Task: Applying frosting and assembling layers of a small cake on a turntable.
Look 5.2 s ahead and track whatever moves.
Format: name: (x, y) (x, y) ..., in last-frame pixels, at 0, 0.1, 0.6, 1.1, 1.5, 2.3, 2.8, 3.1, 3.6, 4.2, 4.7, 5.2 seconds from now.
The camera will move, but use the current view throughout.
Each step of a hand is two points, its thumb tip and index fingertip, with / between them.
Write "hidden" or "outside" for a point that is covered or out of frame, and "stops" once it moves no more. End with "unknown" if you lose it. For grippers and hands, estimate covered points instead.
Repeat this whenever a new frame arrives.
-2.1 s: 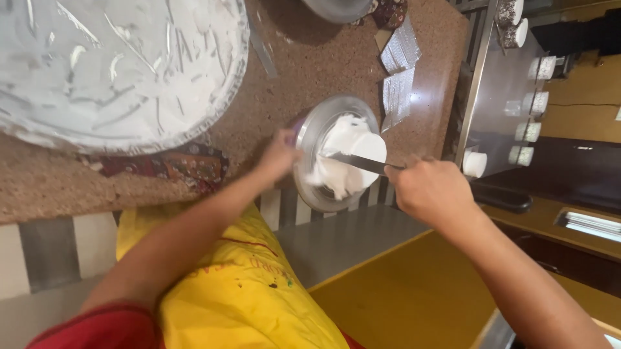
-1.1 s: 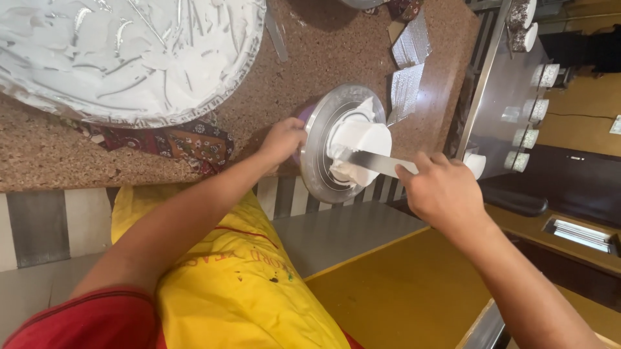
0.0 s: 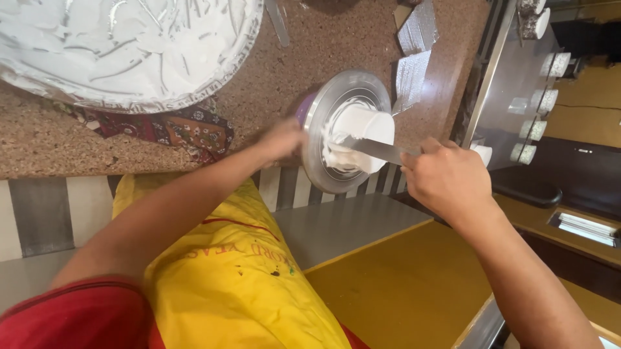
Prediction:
black-handled icing spatula: (437, 166) (436, 165) (435, 170) (433, 176) (296, 156) (308, 219) (370, 232) (369, 229) (347, 233) (254, 132) (461, 108) (431, 141)
metal turntable with purple base: (344, 131) (345, 133) (345, 133) (345, 137) (349, 132) (349, 132) (349, 132) (362, 141) (367, 134) (354, 130) (338, 127) (338, 127)
small white frosted cake: (369, 138) (369, 138) (372, 137) (371, 143) (373, 139) (373, 139) (366, 131) (380, 141) (382, 132) (376, 128) (361, 132) (362, 131)
left hand: (305, 134)/(302, 123) (309, 155)/(313, 151) (299, 137)/(303, 123) (305, 160)/(311, 150) (176, 152)/(168, 111) (218, 127)/(222, 116) (274, 141)/(281, 139) (259, 171)/(258, 164) (293, 100)/(303, 105) (157, 92)/(140, 59) (301, 174)/(310, 152) (287, 151)/(288, 125)
right hand: (407, 169)/(405, 159) (407, 170)/(405, 157) (406, 176)/(406, 165) (405, 182)/(406, 170) (299, 182)/(294, 155) (314, 233)/(311, 224) (367, 232)/(378, 215) (364, 230)/(373, 211) (352, 242)/(344, 225) (247, 147)/(235, 116) (417, 122)/(415, 117) (399, 145)/(402, 142)

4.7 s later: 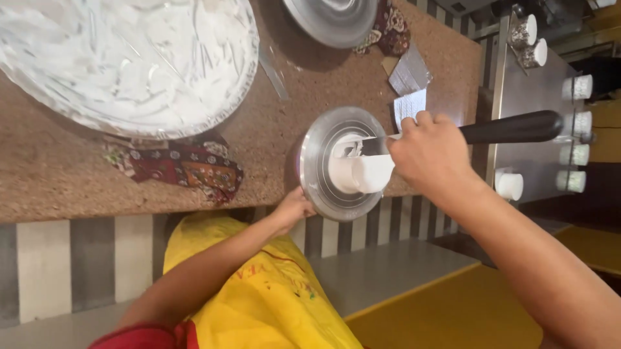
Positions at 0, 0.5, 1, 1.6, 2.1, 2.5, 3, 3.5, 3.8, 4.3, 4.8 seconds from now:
black-handled icing spatula: (441, 137) (423, 169) (418, 175) (420, 177) (417, 180) (420, 183) (336, 184) (286, 205) (389, 243) (371, 220) (375, 222)
metal turntable with purple base: (342, 164) (343, 164) (342, 159) (341, 155) (341, 154) (345, 154) (350, 160) (350, 160) (345, 152) (352, 156) (355, 156)
small white frosted cake: (363, 167) (365, 166) (363, 162) (362, 159) (363, 156) (366, 155) (368, 160) (368, 160) (360, 149) (367, 154) (370, 153)
left hand: (314, 210)/(322, 189) (300, 189)/(301, 167) (299, 188)/(305, 162) (301, 189)/(310, 167) (294, 180)/(297, 156) (302, 192)/(306, 175) (216, 164)/(214, 139) (207, 146)/(193, 112) (302, 175)/(297, 162) (309, 191)/(304, 176) (307, 187)/(304, 174)
right hand: (404, 152)/(403, 148) (394, 175)/(398, 171) (390, 175)/(393, 174) (387, 176)/(396, 178) (382, 177)/(402, 182) (384, 178)/(405, 187) (346, 206)/(336, 182) (288, 215)/(285, 193) (379, 254)/(391, 236) (361, 228)/(369, 207) (368, 233)/(378, 213)

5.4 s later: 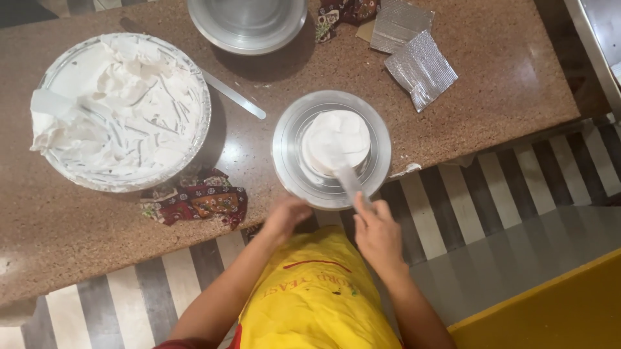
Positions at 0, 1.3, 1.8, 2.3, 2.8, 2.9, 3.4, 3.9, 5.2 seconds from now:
black-handled icing spatula: (362, 202) (362, 202) (361, 202) (366, 204) (365, 206) (361, 206) (355, 242) (244, 185) (356, 204)
metal turntable with purple base: (332, 150) (332, 145) (336, 148) (337, 149) (342, 152) (337, 152) (335, 153) (337, 154) (321, 143)
small white frosted cake: (336, 142) (337, 139) (342, 141) (342, 141) (347, 144) (340, 145) (341, 143) (347, 144) (323, 135)
left hand: (307, 198)/(306, 188) (309, 223)/(307, 224) (326, 240)/(328, 244) (311, 225)/(313, 230) (281, 192)/(294, 199) (289, 204)/(298, 211) (264, 150)/(281, 143) (195, 183)/(194, 171) (248, 179)/(257, 185)
right hand: (352, 219)/(352, 195) (362, 225)/(365, 208) (361, 220)/(363, 202) (363, 221)/(365, 203) (362, 218)/(364, 200) (360, 220)/(361, 202) (361, 263)/(351, 242) (249, 202)/(245, 182) (354, 222)/(358, 203)

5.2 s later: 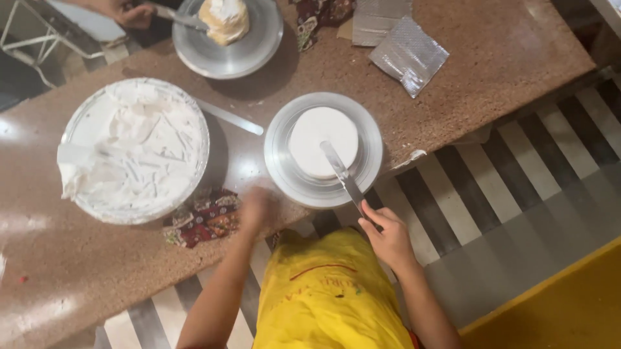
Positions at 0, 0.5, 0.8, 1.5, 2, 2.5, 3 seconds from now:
black-handled icing spatula: (362, 204) (359, 203) (364, 204) (301, 222) (266, 209) (401, 211) (487, 188)
metal turntable with purple base: (323, 150) (326, 155) (328, 155) (325, 154) (331, 151) (323, 160) (334, 137)
small white frosted cake: (323, 142) (328, 149) (329, 148) (328, 146) (336, 144) (324, 154) (333, 134)
left hand: (264, 195)/(273, 200) (327, 250)/(329, 255) (263, 189)/(276, 193) (267, 177)/(277, 169) (214, 211)/(205, 194) (265, 171)/(274, 173) (384, 243)/(387, 242)
right hand: (362, 222)/(364, 202) (361, 220)/(362, 202) (362, 219)/(364, 201) (306, 240)/(299, 220) (267, 219)/(258, 203) (403, 208)/(401, 192) (490, 194)/(474, 163)

